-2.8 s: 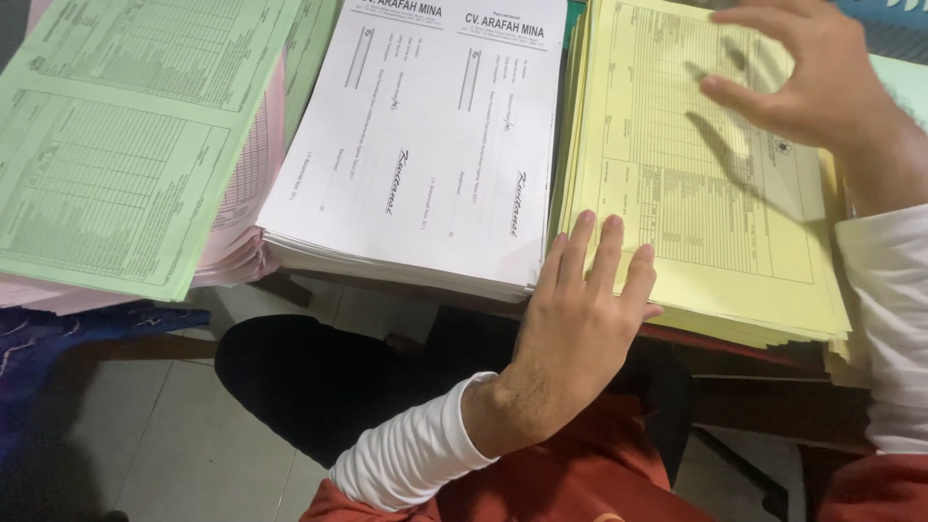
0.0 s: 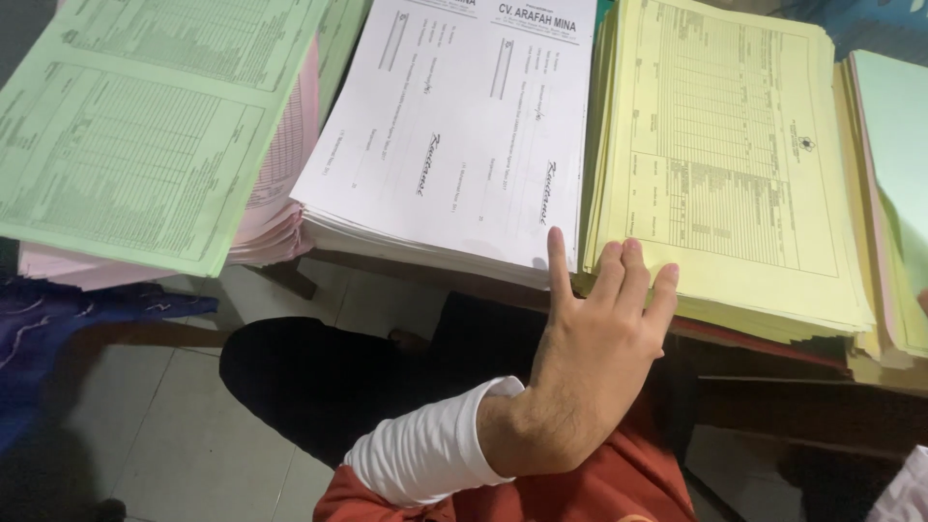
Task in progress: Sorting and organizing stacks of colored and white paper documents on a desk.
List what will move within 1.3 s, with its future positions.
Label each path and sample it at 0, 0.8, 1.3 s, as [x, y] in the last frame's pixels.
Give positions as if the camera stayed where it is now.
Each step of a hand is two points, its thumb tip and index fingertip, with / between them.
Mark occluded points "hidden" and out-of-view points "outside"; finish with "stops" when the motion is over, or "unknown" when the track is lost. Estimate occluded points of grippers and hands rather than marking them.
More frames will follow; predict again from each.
left hand: [660, 350]/[669, 265] [617, 198]/[655, 173] [174, 181]/[102, 178]

